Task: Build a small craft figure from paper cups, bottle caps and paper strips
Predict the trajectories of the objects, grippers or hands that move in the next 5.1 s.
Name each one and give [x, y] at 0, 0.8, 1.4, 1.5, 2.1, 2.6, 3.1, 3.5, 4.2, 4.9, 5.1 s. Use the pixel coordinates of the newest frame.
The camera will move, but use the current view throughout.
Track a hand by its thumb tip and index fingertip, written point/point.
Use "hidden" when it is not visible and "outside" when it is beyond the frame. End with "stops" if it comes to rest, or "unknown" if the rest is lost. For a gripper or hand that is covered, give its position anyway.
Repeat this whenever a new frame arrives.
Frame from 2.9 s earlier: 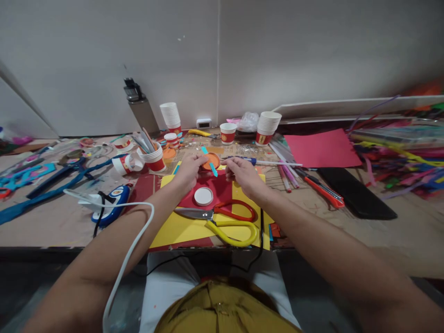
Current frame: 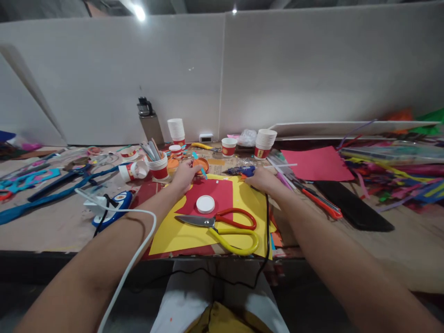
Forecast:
red paper cup figure with orange top and blue strips: [200, 166] [200, 168] [211, 170] [214, 169] [205, 164] stops
blue hot glue gun: [245, 171] [234, 162] [237, 161] [237, 161] [240, 161] [237, 163] stops
left hand: [205, 164]/[201, 162] [204, 167]/[203, 164] [206, 167]/[214, 164] [209, 167]/[216, 163] [201, 153]/[211, 158] [204, 155]/[213, 162] [205, 155]/[209, 161] [205, 156]/[208, 161] [206, 156]/[211, 167] [206, 156]/[208, 164] [207, 157]/[207, 164]
right hand: [246, 181]/[249, 180] [229, 174]/[227, 166] [230, 172]/[228, 165] [229, 172]/[228, 165] [236, 167]/[235, 171] [234, 171]/[233, 163] stops

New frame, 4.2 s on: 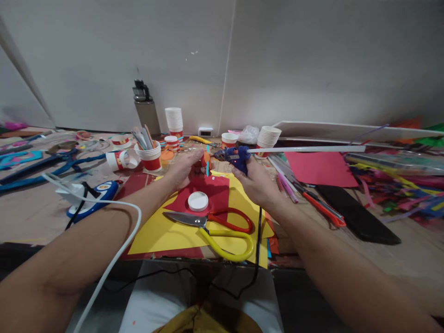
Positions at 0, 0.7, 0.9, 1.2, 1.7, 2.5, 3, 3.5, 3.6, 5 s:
blue hot glue gun: [238, 157] [237, 158] [236, 158] [236, 158] [237, 157] [243, 155] [242, 156] [241, 157] [241, 157] [259, 158]
left hand: [203, 148]/[207, 161] [203, 148]/[204, 157] [204, 149]/[203, 158] [204, 150]/[204, 157] [200, 146]/[203, 151] [201, 150]/[215, 151] [200, 149]/[215, 151] [199, 147]/[213, 154] [198, 147]/[212, 154] [192, 141]/[208, 147]
right hand: [233, 168]/[233, 159] [232, 169]/[232, 158] [232, 170]/[232, 159] [232, 170]/[230, 159] [231, 170]/[229, 160] [235, 165]/[235, 170] [233, 167]/[235, 170] [232, 168]/[237, 172] [232, 168]/[236, 171] [247, 158]/[248, 165]

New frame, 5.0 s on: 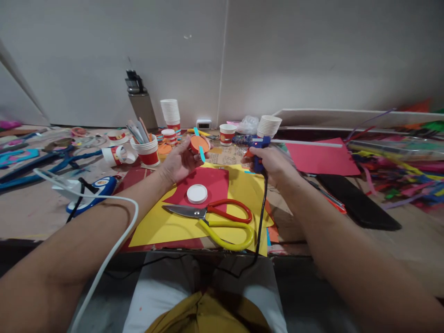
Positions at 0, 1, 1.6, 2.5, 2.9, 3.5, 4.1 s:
red paper cup figure with orange top and blue strips: [199, 146] [196, 144] [201, 147] [203, 148] [204, 149] [212, 155] [212, 155]
blue hot glue gun: [258, 148] [240, 165] hidden hidden hidden hidden hidden
white round cap: [197, 193] [199, 192] [215, 165] [229, 167] [223, 158] stops
left hand: [188, 133]/[205, 138] [188, 133]/[201, 140] [198, 145]/[204, 140] [196, 145]/[207, 144] [199, 149]/[210, 142] [212, 166]/[218, 141] [212, 168]/[218, 141]
right hand: [246, 149]/[247, 156] [202, 201]/[195, 185] [214, 173]/[217, 159] [231, 154]/[224, 167] [219, 161]/[226, 154] [221, 166]/[222, 145] [221, 166]/[221, 145]

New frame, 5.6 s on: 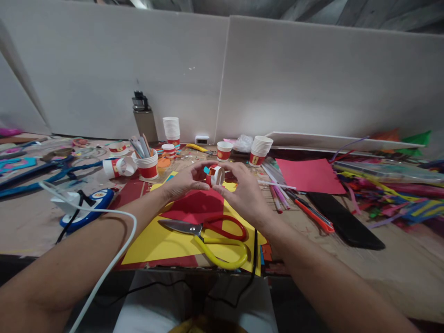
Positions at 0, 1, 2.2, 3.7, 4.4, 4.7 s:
white round cap: [218, 176] [217, 177] [217, 177] [213, 167] [214, 172] [214, 173]
left hand: [211, 189]/[218, 162] [211, 189]/[218, 162] [212, 189]/[218, 164] [201, 161]/[215, 168] [205, 165]/[215, 170] [205, 165]/[216, 170]
right hand: [216, 186]/[217, 166] [215, 186]/[216, 166] [215, 187]/[215, 168] [226, 170]/[222, 163] [218, 180]/[213, 162] [219, 181]/[214, 164]

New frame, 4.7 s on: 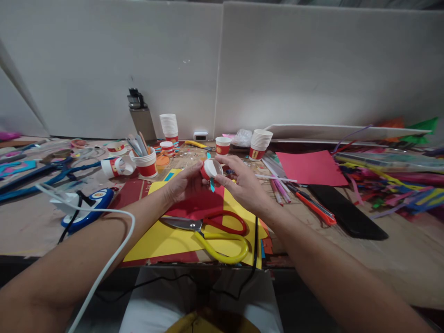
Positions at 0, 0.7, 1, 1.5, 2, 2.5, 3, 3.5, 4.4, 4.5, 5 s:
left hand: [203, 161]/[214, 166] [203, 160]/[215, 165] [203, 161]/[214, 166] [204, 161]/[214, 167] [204, 162]/[214, 169] [202, 161]/[214, 168] [203, 162]/[215, 169] [202, 162]/[217, 166] [211, 178]/[216, 155] stops

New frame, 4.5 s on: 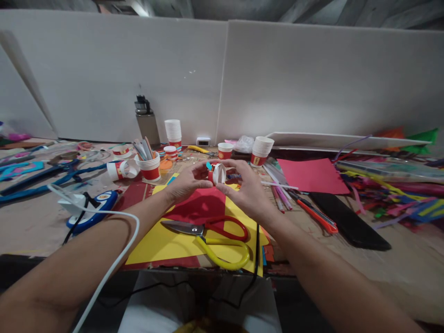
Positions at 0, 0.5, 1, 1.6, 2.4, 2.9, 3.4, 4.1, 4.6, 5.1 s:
red paper cup figure with orange top and blue strips: [212, 173] [212, 174] [212, 175] [202, 182] [204, 185] [200, 183] [202, 182] [199, 182] [196, 179] [202, 180]
white round cap: [219, 174] [220, 175] [218, 176] [205, 179] [205, 180] [201, 178] [202, 178] [200, 177] [197, 175] [202, 176]
left hand: [215, 184]/[219, 161] [215, 185]/[220, 163] [212, 179]/[221, 170] [208, 171]/[212, 176] [207, 169]/[210, 175] [201, 166]/[209, 173] [204, 171]/[209, 174] [198, 166]/[209, 171] [197, 167]/[206, 170] [204, 175]/[207, 167]
right hand: [219, 184]/[220, 164] [219, 184]/[219, 165] [218, 183]/[220, 168] [231, 175]/[227, 180] [216, 189]/[215, 195] [223, 186]/[221, 187] [220, 193]/[218, 195] [219, 193]/[215, 193] [217, 200]/[213, 200] [216, 199]/[211, 200]

